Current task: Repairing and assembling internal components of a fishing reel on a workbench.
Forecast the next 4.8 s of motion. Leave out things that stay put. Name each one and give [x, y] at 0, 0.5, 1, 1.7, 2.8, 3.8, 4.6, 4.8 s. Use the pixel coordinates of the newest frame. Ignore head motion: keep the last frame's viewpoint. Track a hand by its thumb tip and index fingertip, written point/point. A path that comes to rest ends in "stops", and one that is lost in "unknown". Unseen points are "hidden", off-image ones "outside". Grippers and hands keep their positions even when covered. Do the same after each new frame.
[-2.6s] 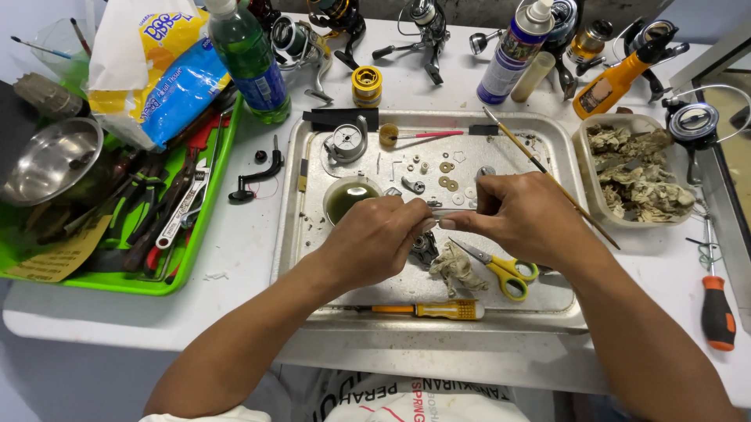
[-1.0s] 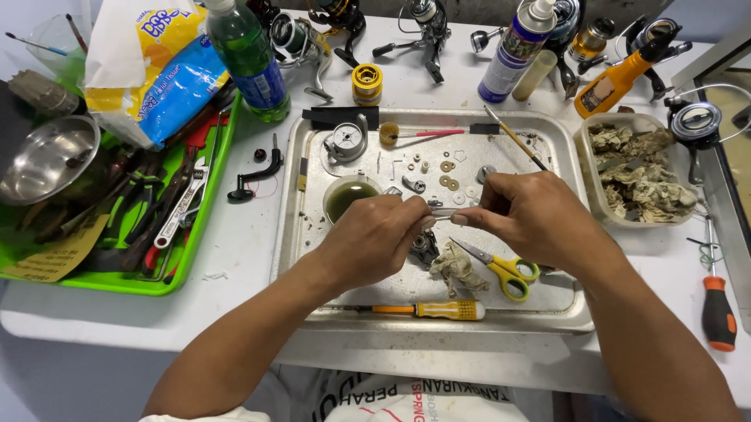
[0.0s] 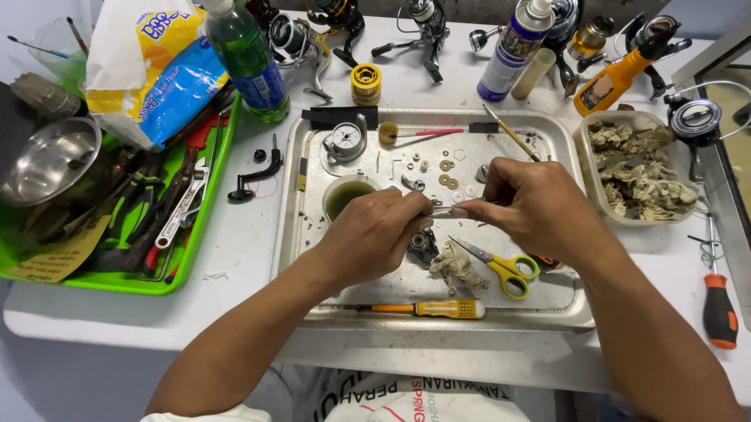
thin metal reel shaft: [440, 212] [439, 211] [440, 211] [457, 181] [462, 210] [460, 206] [458, 200] [458, 199]
small gray sandpaper piece: [458, 212] [454, 212] [455, 212] [514, 171] [456, 216] [475, 187] [479, 158] [472, 189]
left hand: [427, 220]/[427, 221] [425, 217]/[425, 220] [426, 216]/[428, 217] [424, 210]/[427, 209] [444, 255]/[454, 249] [440, 243]/[445, 238] stops
right hand: [460, 212]/[493, 212] [454, 209]/[487, 202] [457, 207]/[488, 197] [514, 176]/[528, 164] [460, 222]/[464, 228] [475, 189]/[458, 175] [466, 200]/[477, 165] [471, 193]/[471, 187]

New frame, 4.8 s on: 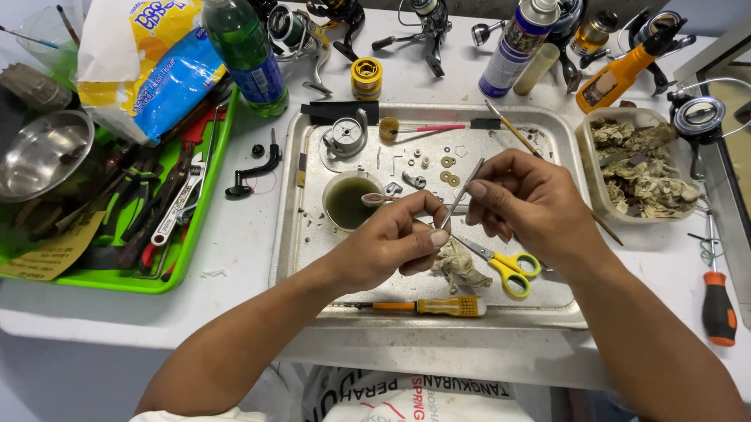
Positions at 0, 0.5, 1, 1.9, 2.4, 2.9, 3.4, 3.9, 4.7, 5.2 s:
thin metal reel shaft: [461, 196] [462, 203] [465, 204] [462, 205] [460, 203] [461, 204] [460, 204] [460, 194] [460, 210] [455, 224]
small gray sandpaper piece: [475, 185] [462, 193] [461, 210] [465, 190] [464, 190] [468, 190] [465, 191] [485, 177] [464, 199] [459, 211]
left hand: [441, 237]/[444, 231] [443, 242]/[444, 237] [442, 244]/[443, 240] [439, 244]/[443, 240] [442, 242]/[444, 238] [443, 244]/[445, 240] [445, 245]/[449, 242] [439, 238]/[442, 237] [450, 246]/[453, 241] [449, 242]/[457, 239]
right hand: [474, 190]/[473, 183] [464, 199]/[464, 181] [464, 213]/[468, 190] [468, 193]/[465, 189] [465, 196]/[466, 198] [466, 195]/[467, 193] [465, 197]/[468, 196] [490, 182]/[482, 186] [464, 200]/[463, 205] [460, 213]/[464, 216]

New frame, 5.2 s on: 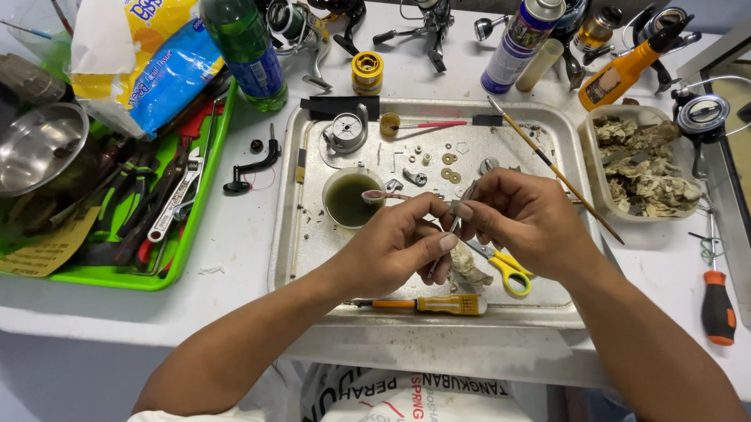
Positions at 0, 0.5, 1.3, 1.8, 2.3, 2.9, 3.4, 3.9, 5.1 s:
thin metal reel shaft: [456, 222] [456, 223] [457, 219] [456, 207] [455, 214] [455, 211] [454, 209] [454, 209] [460, 195]
small gray sandpaper piece: [460, 209] [456, 209] [463, 208] [473, 192] [461, 204] [459, 199] [459, 198] [458, 197] [486, 170]
left hand: [451, 240]/[459, 237] [451, 240]/[459, 239] [451, 239]/[459, 237] [448, 231]/[446, 229] [449, 234]/[445, 233] [451, 235]/[444, 234] [450, 233]/[447, 231] [450, 232]/[446, 232] [449, 227]/[443, 225]
right hand: [462, 211]/[465, 213] [456, 212]/[462, 219] [463, 210]/[464, 218] [484, 206]/[482, 191] [464, 211]/[477, 202] [466, 204]/[481, 203] [463, 205]/[476, 205] [463, 204]/[475, 210] [488, 180]/[495, 182]

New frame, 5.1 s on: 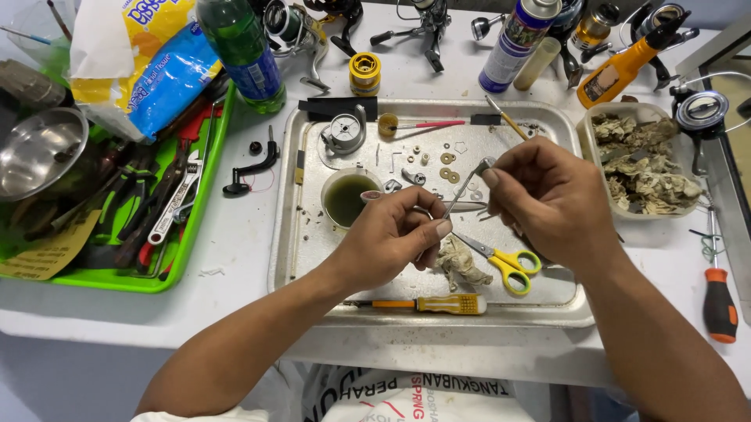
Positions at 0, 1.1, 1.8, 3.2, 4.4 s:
thin metal reel shaft: [459, 195] [451, 208] [451, 210] [453, 206] [447, 210]
small gray sandpaper piece: [485, 170] [461, 191] [457, 198] [467, 183] [449, 197]
right hand: [487, 180]/[494, 181] [462, 198]/[476, 204] [461, 203]/[472, 206] [470, 190]/[482, 195] [455, 201]/[468, 192]

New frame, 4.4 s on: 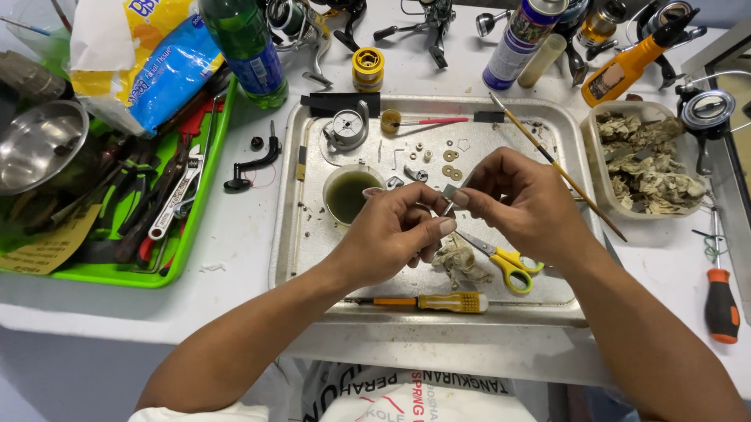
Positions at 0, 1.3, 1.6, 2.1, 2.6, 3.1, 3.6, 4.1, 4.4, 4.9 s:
thin metal reel shaft: [451, 206] [467, 210] [467, 209] [464, 208] [460, 203] [463, 204] [461, 204] [461, 204] [459, 194] [459, 205]
small gray sandpaper piece: [452, 193] [464, 205] [464, 203] [468, 207] [457, 198] [457, 195] [458, 197] [468, 203] [486, 185] [466, 184]
right hand: [459, 197]/[472, 189] [461, 210]/[461, 200] [465, 210]/[464, 201] [467, 208]/[465, 199] [459, 203]/[462, 205] [457, 201]/[463, 209] [455, 201]/[456, 205] [462, 202]/[454, 202] [489, 187]/[487, 188] [468, 190]/[468, 189]

